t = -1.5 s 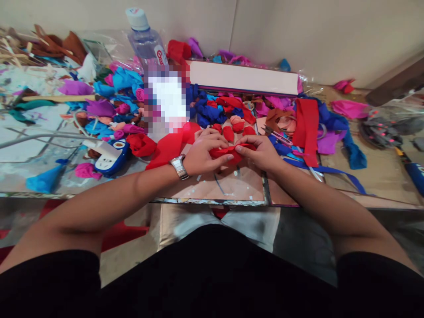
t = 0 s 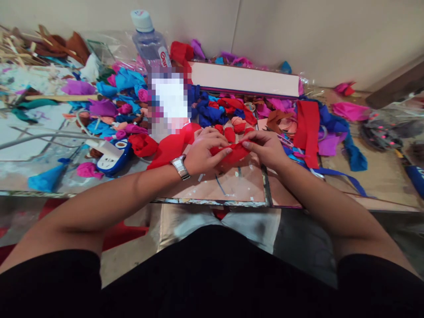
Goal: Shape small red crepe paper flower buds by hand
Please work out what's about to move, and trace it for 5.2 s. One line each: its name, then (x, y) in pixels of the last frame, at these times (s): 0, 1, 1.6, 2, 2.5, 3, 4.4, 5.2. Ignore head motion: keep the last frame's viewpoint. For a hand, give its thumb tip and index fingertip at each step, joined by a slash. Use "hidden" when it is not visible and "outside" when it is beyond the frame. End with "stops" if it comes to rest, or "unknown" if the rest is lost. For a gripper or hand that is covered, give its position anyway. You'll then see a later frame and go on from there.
right hand: (240, 144)/(240, 142) (244, 141)/(244, 144) (244, 145)/(238, 151) (247, 154)/(238, 155) (250, 144)/(244, 153) (250, 143)/(245, 149) (245, 146)/(241, 148) (239, 152)/(238, 151)

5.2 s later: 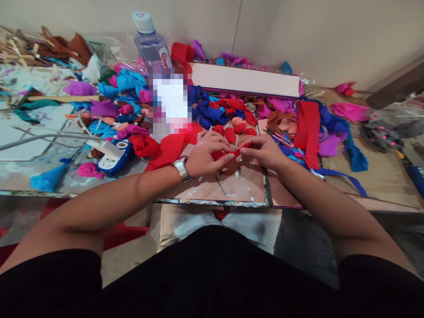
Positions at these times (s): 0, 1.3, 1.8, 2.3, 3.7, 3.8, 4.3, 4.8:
red crepe paper strip: (231, 154) (231, 161) (235, 155) (232, 165) stops
right hand: (239, 152)/(238, 152) (235, 156)/(237, 156) (243, 145)/(239, 143) (235, 157)/(233, 159) (234, 157)/(234, 157) stops

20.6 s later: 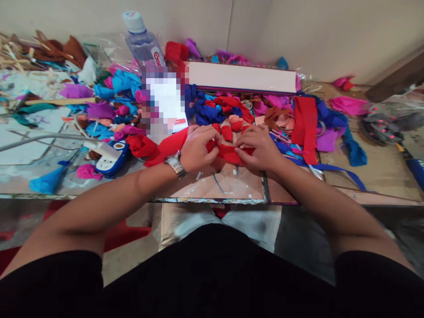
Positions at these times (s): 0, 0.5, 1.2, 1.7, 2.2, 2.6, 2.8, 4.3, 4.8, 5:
left hand: (215, 148)/(218, 147) (225, 154)/(228, 151) (223, 155)/(222, 156) (223, 153)/(224, 156) (225, 152)/(225, 156) (226, 151)/(224, 155) (225, 151)/(224, 155) (228, 153)/(228, 154) stops
right hand: (235, 149)/(236, 151) (231, 153)/(230, 154) stops

